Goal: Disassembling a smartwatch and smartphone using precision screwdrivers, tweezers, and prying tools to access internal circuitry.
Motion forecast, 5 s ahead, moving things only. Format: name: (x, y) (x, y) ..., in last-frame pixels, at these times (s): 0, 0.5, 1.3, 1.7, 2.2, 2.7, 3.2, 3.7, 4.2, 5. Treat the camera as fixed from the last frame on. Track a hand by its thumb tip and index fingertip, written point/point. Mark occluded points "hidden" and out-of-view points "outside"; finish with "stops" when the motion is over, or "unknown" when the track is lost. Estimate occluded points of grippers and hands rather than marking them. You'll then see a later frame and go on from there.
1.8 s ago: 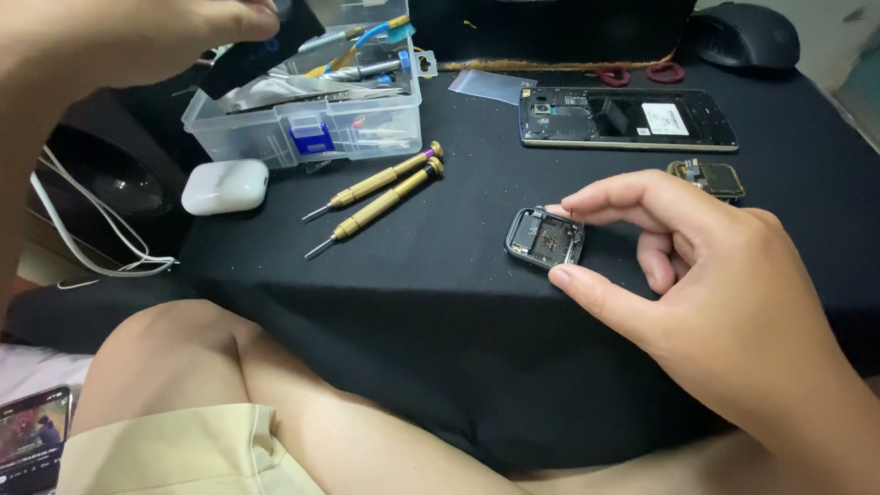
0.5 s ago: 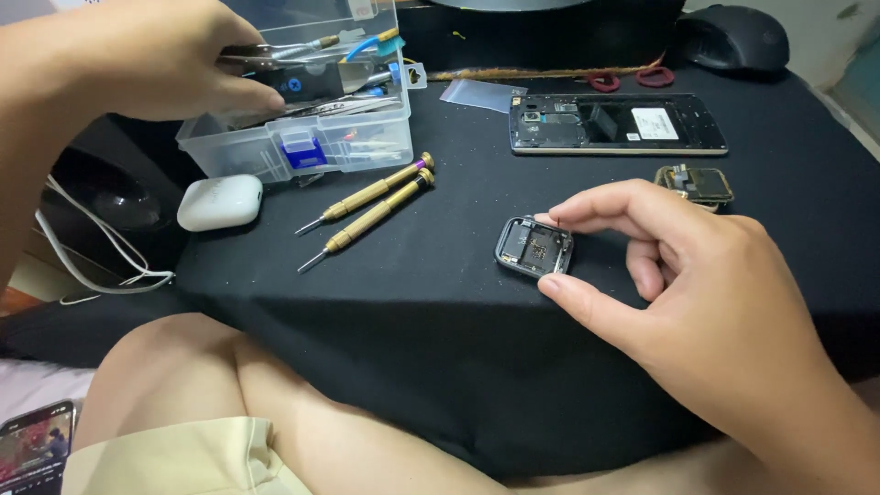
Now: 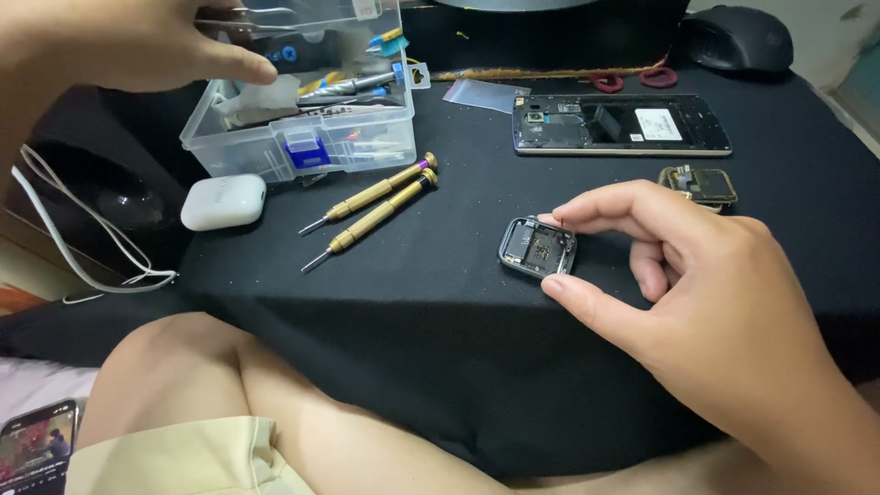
black iFixit pry tool with metal blade: (282, 56) (311, 90) stops
curved metal tweezers: (247, 19) (280, 30) (370, 128) (445, 211) (477, 207) (484, 203) (492, 205) (490, 216) (400, 168) hidden
gold screwdriver with black collar: (374, 219) (374, 219) (374, 219) (374, 219) (374, 219) (374, 219) (374, 219) (374, 219) (374, 219) (400, 202)
gray pen-shaped tool with brass ends: (285, 58) (283, 61) (252, 81) stops
left hand: (275, 76)/(235, 37) (294, 113)/(287, 68) (222, 38)/(188, 48) (423, 226)/(458, 191) (448, 215)/(492, 184) (464, 216)/(497, 198) (476, 214)/(508, 217) (482, 223)/(507, 219) (387, 193)/(400, 163) (393, 221)/(376, 225)
right hand: (558, 286)/(556, 225) (561, 286)/(560, 228) (565, 288)/(564, 226) (563, 285)/(559, 234) (570, 289)/(562, 247) (573, 289)/(589, 284) (571, 287)/(589, 280) (569, 284)/(600, 287) (573, 278)/(602, 292) (573, 287)/(603, 295)

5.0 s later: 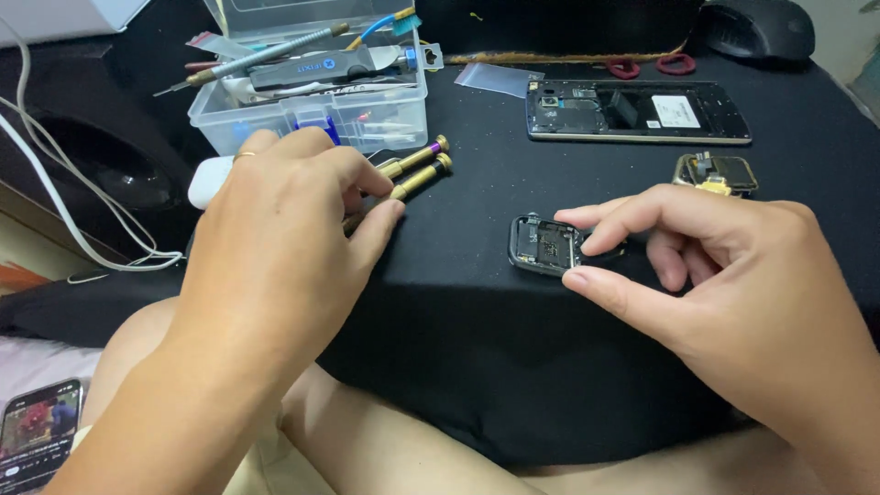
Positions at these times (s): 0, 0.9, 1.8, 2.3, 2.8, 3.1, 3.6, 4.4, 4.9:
open smartwatch case: (546, 246) (540, 247) (545, 260) (547, 252) (554, 256) (557, 250) (557, 247) (563, 250) (565, 250)
black iFixit pry tool with metal blade: (318, 66) (318, 66) (318, 66) (318, 66) (318, 66) (318, 66) (329, 64) (366, 167) (454, 310)
gold screwdriver with black collar: (403, 188) (359, 147) (447, 154) (441, 153) (381, 206) (351, 205) stops
left hand: (395, 207)/(378, 210) (370, 162)/(286, 48) (469, 167)/(385, 69) (456, 165)/(378, 61) (378, 208)/(382, 188) (321, 68)/(315, 60) (321, 78)/(304, 56) (404, 156)/(383, 145) (497, 296)/(509, 289)
right hand: (575, 275)/(605, 284) (511, 293)/(581, 160) (550, 301)/(585, 179) (544, 292)/(592, 193) (580, 289)/(539, 181) (575, 287)/(550, 200) (572, 288)/(562, 195) (572, 291)/(570, 212) (570, 289)/(571, 218)

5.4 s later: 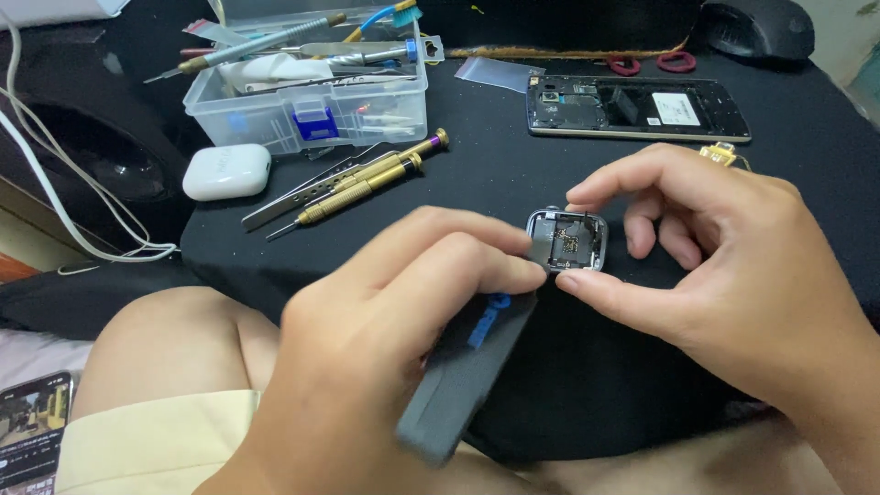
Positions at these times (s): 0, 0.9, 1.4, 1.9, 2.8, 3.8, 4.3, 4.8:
black iFixit pry tool with metal blade: (477, 344) (373, 332) (349, 329) (340, 233) (369, 241) (484, 321) (498, 353) (501, 330)
left hand: (543, 405)/(532, 295) (513, 262)/(473, 229) (458, 220)/(417, 230) (392, 196)/(468, 186) (499, 266)/(477, 243) (481, 306)/(495, 301) (526, 435)/(517, 317) (468, 344)/(511, 301)

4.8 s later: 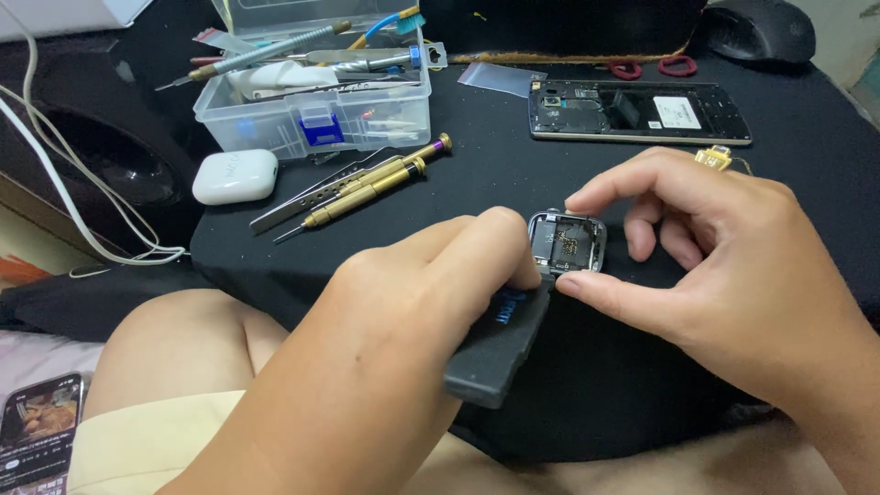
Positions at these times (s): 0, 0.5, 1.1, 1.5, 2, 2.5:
black iFixit pry tool with metal blade: (502, 327) (509, 317) (508, 369) (512, 366) (442, 341) (321, 108)
left hand: (470, 343)/(512, 300) (437, 350)/(510, 296) (474, 368)/(528, 326) (535, 410)/(532, 321) (466, 339)/(481, 312) (330, 158)/(344, 156)
right hand: (566, 286)/(575, 214) (567, 288)/(576, 216) (568, 283)/(572, 215) (568, 283)/(571, 217) (566, 283)/(538, 240) (562, 288)/(547, 252)

